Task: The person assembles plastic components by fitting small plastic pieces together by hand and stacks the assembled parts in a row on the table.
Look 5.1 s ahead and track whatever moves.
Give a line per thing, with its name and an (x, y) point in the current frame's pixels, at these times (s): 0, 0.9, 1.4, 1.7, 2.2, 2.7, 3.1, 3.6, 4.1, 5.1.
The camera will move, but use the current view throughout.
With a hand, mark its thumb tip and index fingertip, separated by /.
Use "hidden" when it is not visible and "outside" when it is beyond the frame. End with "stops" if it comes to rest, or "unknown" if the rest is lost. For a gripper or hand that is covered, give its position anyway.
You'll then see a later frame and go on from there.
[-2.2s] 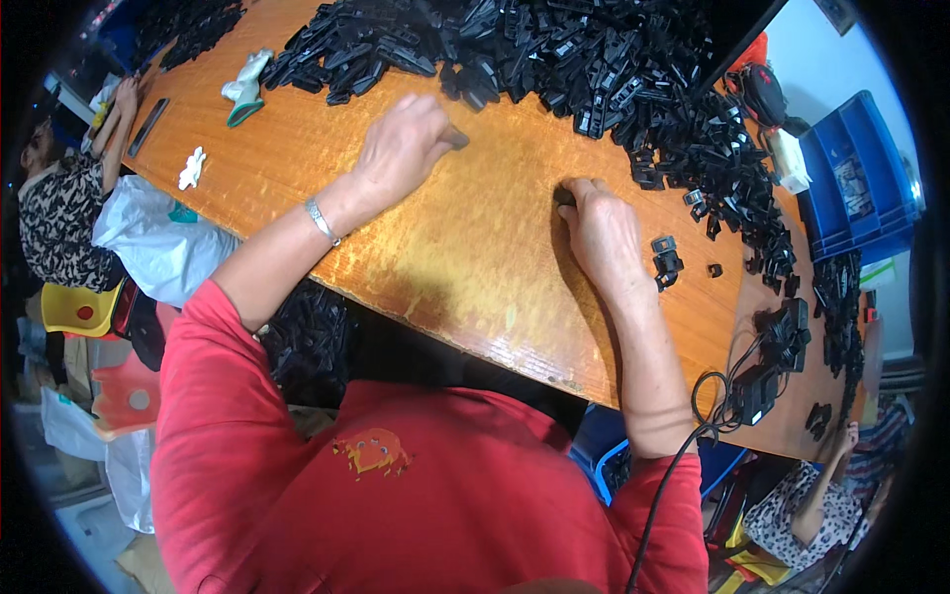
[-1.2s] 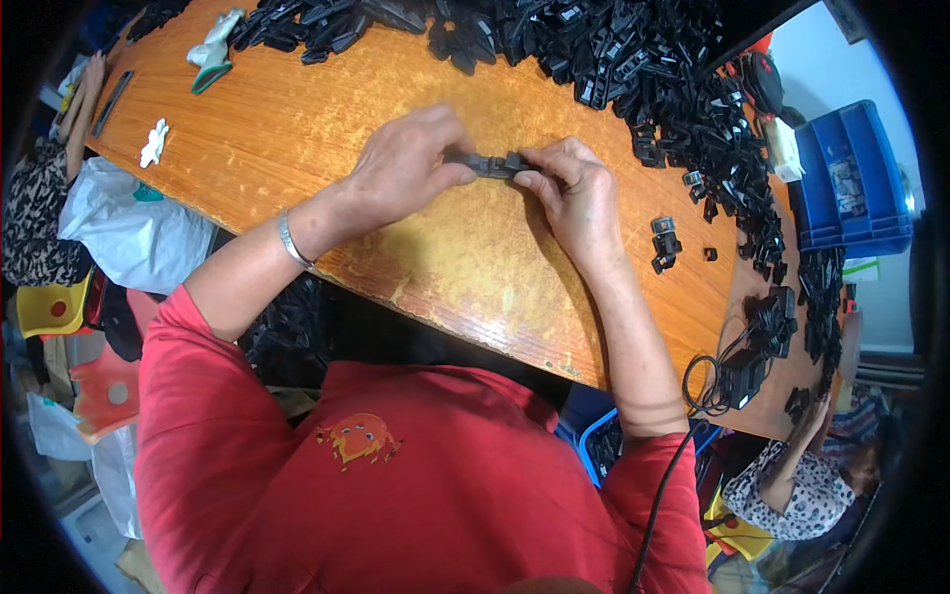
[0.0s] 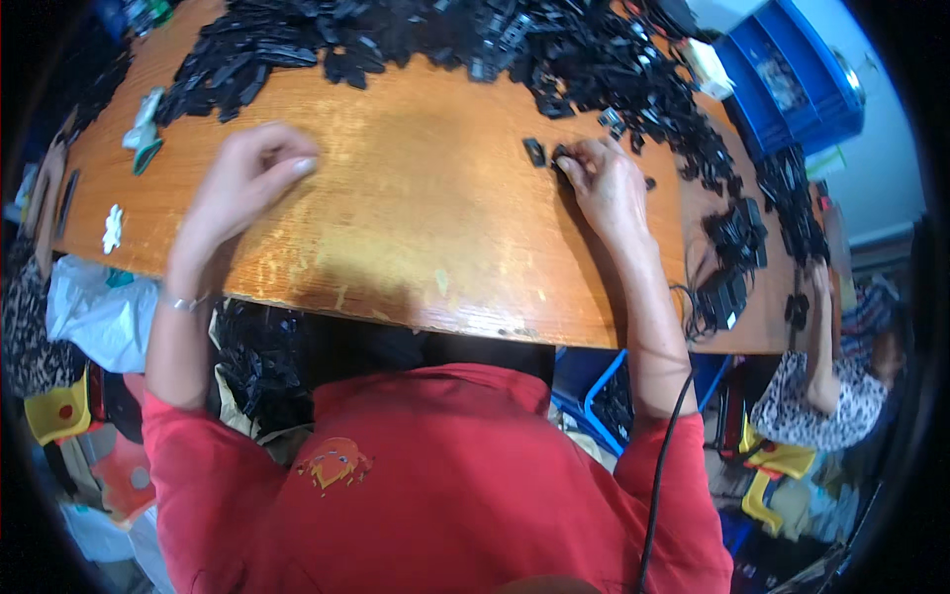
long black plastic clip lever: hidden (357, 76) (396, 135) (417, 166) (408, 177) (410, 194) (410, 195) (216, 302) hidden hidden
small black plastic clip piece: hidden hidden (566, 144) (557, 134) (491, 172) (454, 191) (427, 193) hidden hidden hidden
long black plastic clip lever: hidden hidden (358, 89) (358, 89) (358, 89) (358, 89) (358, 89) (358, 89) (369, 90) (374, 179)
small black plastic clip piece: hidden hidden hidden (537, 172) (537, 172) (537, 172) (537, 172) (535, 174) (527, 183) (406, 169)
left hand: (308, 167)/(307, 159) (342, 87)/(338, 69) (402, 149)/(401, 108) (398, 168)/(401, 144) (391, 189)/(405, 164) (400, 206)/(394, 179) (407, 206)/(395, 190) (242, 231)/(244, 211) (375, 92)/(376, 77) (370, 188)/(363, 168)
right hand: (566, 167)/(574, 155) (556, 191)/(543, 163) (548, 153)/(571, 147) (548, 145)/(565, 134) (486, 189)/(500, 171) (456, 209)/(461, 190) (438, 208)/(443, 192) (543, 188)/(541, 167) (534, 193)/(528, 174) (414, 183)/(412, 162)

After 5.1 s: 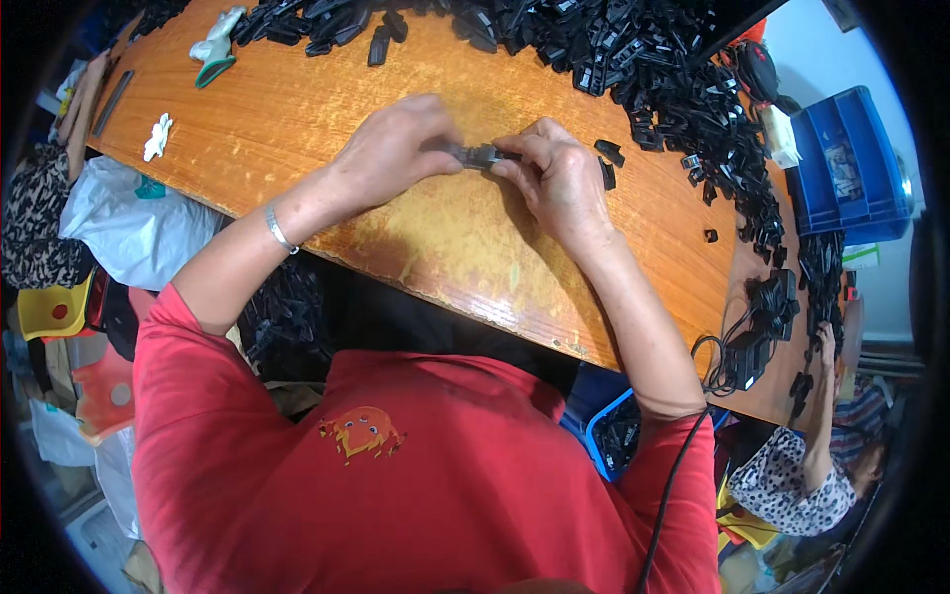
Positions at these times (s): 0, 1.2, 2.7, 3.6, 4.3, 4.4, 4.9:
small black plastic clip piece: (607, 175) (593, 162) (596, 184) (538, 214) (446, 235) (363, 239) hidden
small black plastic clip piece: (609, 151) (609, 151) (609, 151) (609, 151) (609, 151) (610, 147) (624, 165)
bunch of black plastic clip levers: hidden outside (485, 100) (478, 106) stops
long black plastic clip lever: hidden hidden (568, 193) (502, 212) (423, 231) (343, 233) hidden
left hand: (452, 163)/(451, 141) (538, 23)/outside (554, 197)/(578, 180) (494, 226)/(486, 204) (400, 236)/(396, 219) (332, 222)/(338, 200) (464, 175)/(464, 150)
right hand: (499, 171)/(502, 149) (588, 170)/(592, 156) (590, 189)/(591, 173) (537, 232)/(538, 205) (538, 220)/(539, 200) (603, 165)/(610, 148) (611, 175)/(616, 148)

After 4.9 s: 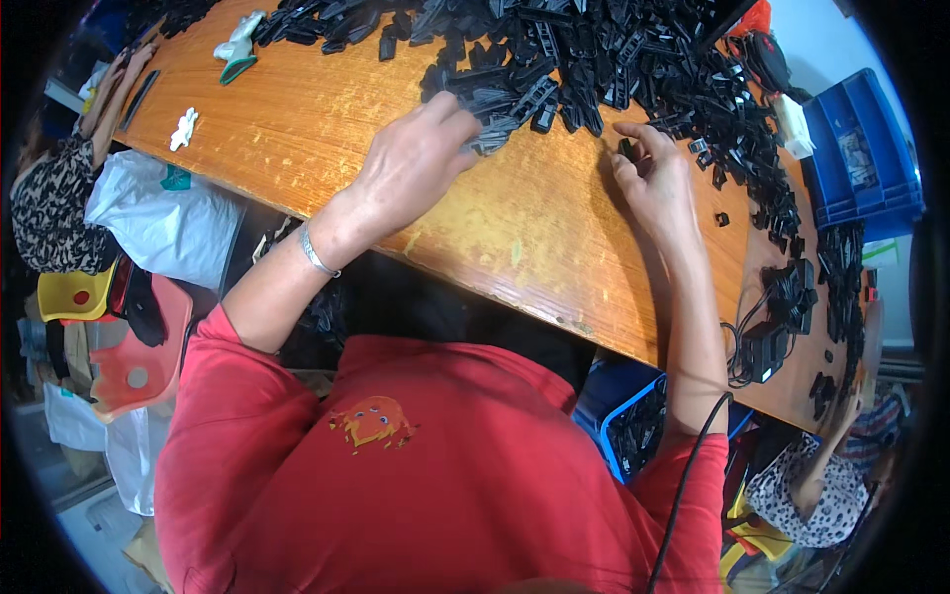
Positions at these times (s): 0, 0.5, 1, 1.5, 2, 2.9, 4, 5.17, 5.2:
small black plastic clip piece: (629, 150) (560, 211) (537, 189) (502, 210) hidden hidden hidden hidden hidden
long black plastic clip lever: (484, 143) (502, 200) (494, 195) (485, 207) hidden hidden hidden hidden hidden
long black plastic clip lever: hidden (481, 130) (481, 130) (481, 130) (481, 130) (514, 189) (507, 190) (342, 229) (326, 233)
small black plastic clip piece: hidden hidden hidden hidden (653, 132) (607, 210) (536, 247) (359, 231) (340, 235)
left hand: (470, 158)/(470, 134) (481, 208)/(486, 188) (485, 208)/(475, 191) (470, 215)/(459, 199) (412, 151)/(414, 136) (492, 209)/(481, 199) (512, 258)/(519, 230) (363, 201)/(364, 186) (333, 193)/(340, 177)
right hand: (616, 158)/(621, 133) (564, 226)/(562, 207) (545, 201)/(539, 180) (520, 218)/(519, 202) (654, 143)/(654, 124) (606, 221)/(605, 197) (544, 264)/(538, 238) (608, 171)/(612, 158) (635, 155)/(639, 143)

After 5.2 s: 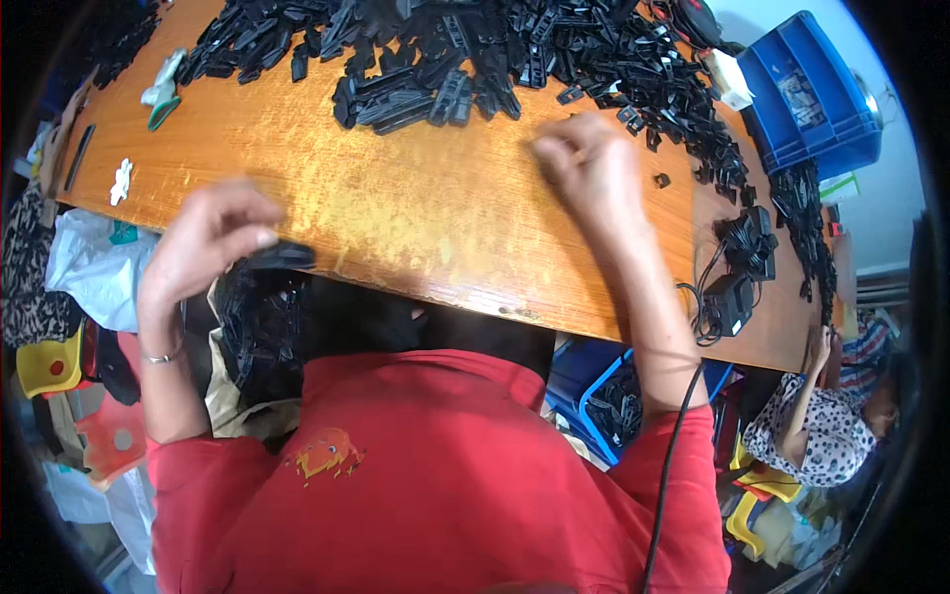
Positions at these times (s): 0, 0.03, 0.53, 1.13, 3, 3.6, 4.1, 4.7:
long black plastic clip lever: hidden hidden (472, 95) (470, 118) (436, 215) (444, 207) (430, 202) (265, 309)
small black plastic clip piece: (570, 95) (570, 95) (563, 112) (541, 171) (494, 203) (439, 210) (431, 197) hidden
left hand: (292, 225)/(291, 209) (261, 222)/(267, 205) (471, 109)/(467, 74) (467, 121)/(471, 87) (448, 175)/(436, 171) (434, 233)/(442, 196) (421, 214)/(418, 190) (244, 281)/(237, 256)
right hand: (536, 153)/(538, 139) (563, 133)/(565, 120) (567, 134)/(568, 128) (558, 186)/(549, 172) (487, 220)/(492, 203) (484, 228)/(488, 203) (474, 222)/(476, 201) (559, 176)/(563, 165)

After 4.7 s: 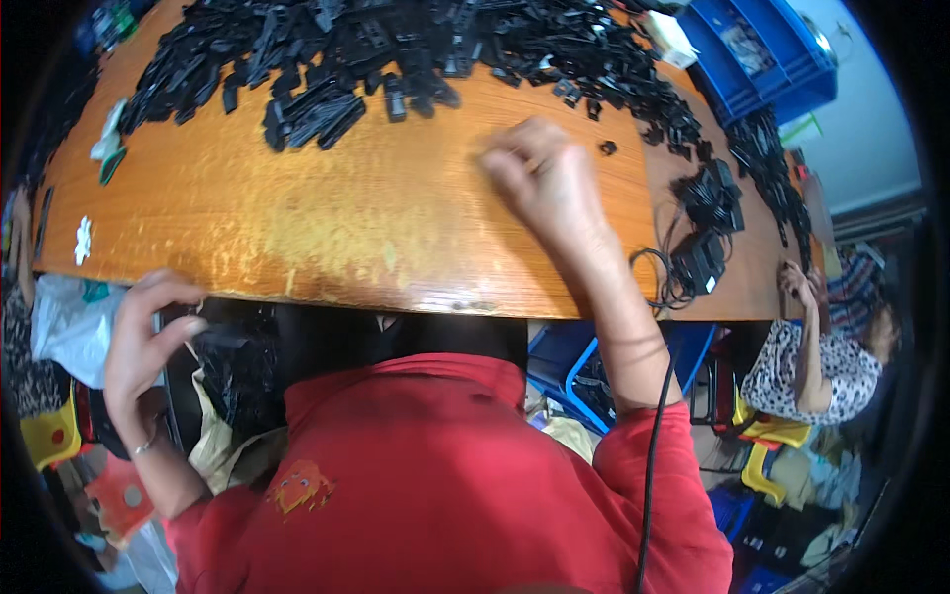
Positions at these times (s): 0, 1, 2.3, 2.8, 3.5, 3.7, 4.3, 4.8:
long black plastic clip lever: (341, 123) (382, 159) (402, 215) (356, 243) hidden hidden hidden hidden
small black plastic clip piece: hidden (492, 200) (452, 213) (377, 240) hidden hidden hidden hidden
long black plastic clip lever: hidden (400, 101) (400, 101) (400, 101) (420, 98) (415, 134) (414, 187) (413, 186)
small black plastic clip piece: hidden hidden hidden hidden (509, 80) (503, 107) (467, 175) (440, 182)
left hand: (205, 321)/(196, 297) (358, 178)/(352, 169) (390, 227)/(388, 205) (335, 251)/(325, 234) (391, 109)/(403, 101) (411, 135)/(412, 123) (389, 195)/(380, 179) (398, 196)/(388, 183)
right hand: (496, 163)/(499, 151) (488, 219)/(493, 196) (453, 232)/(455, 211) (402, 239)/(404, 227) (514, 92)/(515, 82) (507, 112)/(513, 100) (475, 193)/(477, 171) (450, 198)/(447, 175)

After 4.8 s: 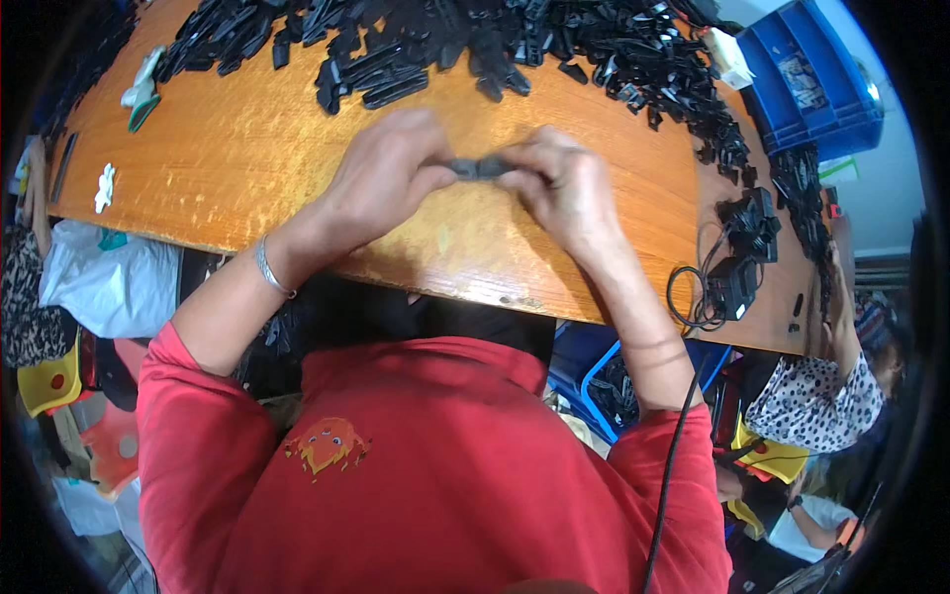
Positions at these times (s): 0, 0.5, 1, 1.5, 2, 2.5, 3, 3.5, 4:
long black plastic clip lever: (466, 168) (257, 210) hidden hidden hidden hidden hidden hidden hidden
small black plastic clip piece: (493, 166) (276, 206) hidden hidden hidden hidden hidden hidden hidden
long black plastic clip lever: (395, 91) (395, 91) (400, 88) (427, 143) (448, 157) (452, 163) (446, 167) (442, 172) (216, 258)
small black plastic clip piece: hidden hidden (526, 109) (524, 128) (522, 152) (509, 156) (490, 166) (458, 170) hidden
left hand: (448, 175)/(439, 161) (237, 201)/(238, 186) (388, 101)/(387, 86) (423, 155)/(421, 139) (439, 178)/(446, 142) (441, 168)/(463, 145) (427, 183)/(424, 157) (436, 180)/(427, 167) (279, 168)/(284, 149)
right hand: (500, 184)/(500, 161) (549, 92)/(552, 74) (530, 115)/(537, 113) (531, 163)/(532, 159) (516, 165)/(522, 143) (502, 172)/(509, 150) (487, 183)/(490, 159) (468, 182)/(469, 161) (536, 101)/(539, 90)

